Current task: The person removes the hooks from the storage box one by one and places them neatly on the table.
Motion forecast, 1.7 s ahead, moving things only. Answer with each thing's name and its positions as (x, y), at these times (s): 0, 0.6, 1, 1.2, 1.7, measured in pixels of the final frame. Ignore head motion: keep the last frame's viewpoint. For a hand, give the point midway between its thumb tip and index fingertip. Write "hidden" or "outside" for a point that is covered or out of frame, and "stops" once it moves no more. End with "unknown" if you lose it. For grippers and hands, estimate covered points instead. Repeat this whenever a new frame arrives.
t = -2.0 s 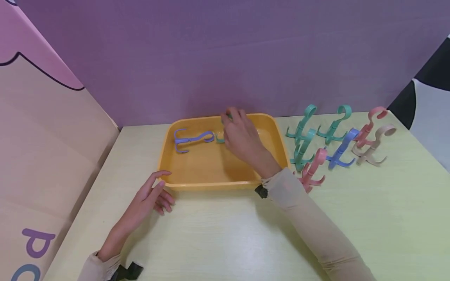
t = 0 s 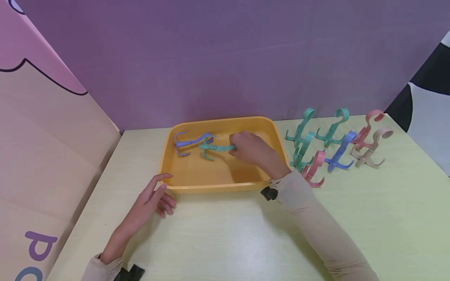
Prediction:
green plastic hook: (218, 148) (226, 154) (229, 163) (229, 160) (238, 158)
right hand: (241, 152) (235, 142) (233, 145) (232, 145) (250, 145)

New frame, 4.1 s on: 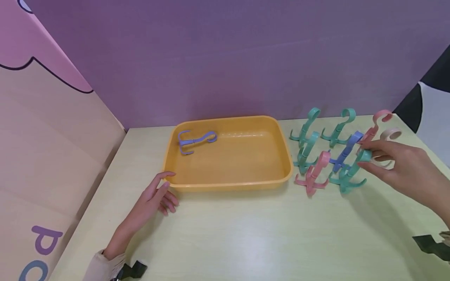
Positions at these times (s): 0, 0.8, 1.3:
right hand: (364, 158) (364, 156) (348, 151)

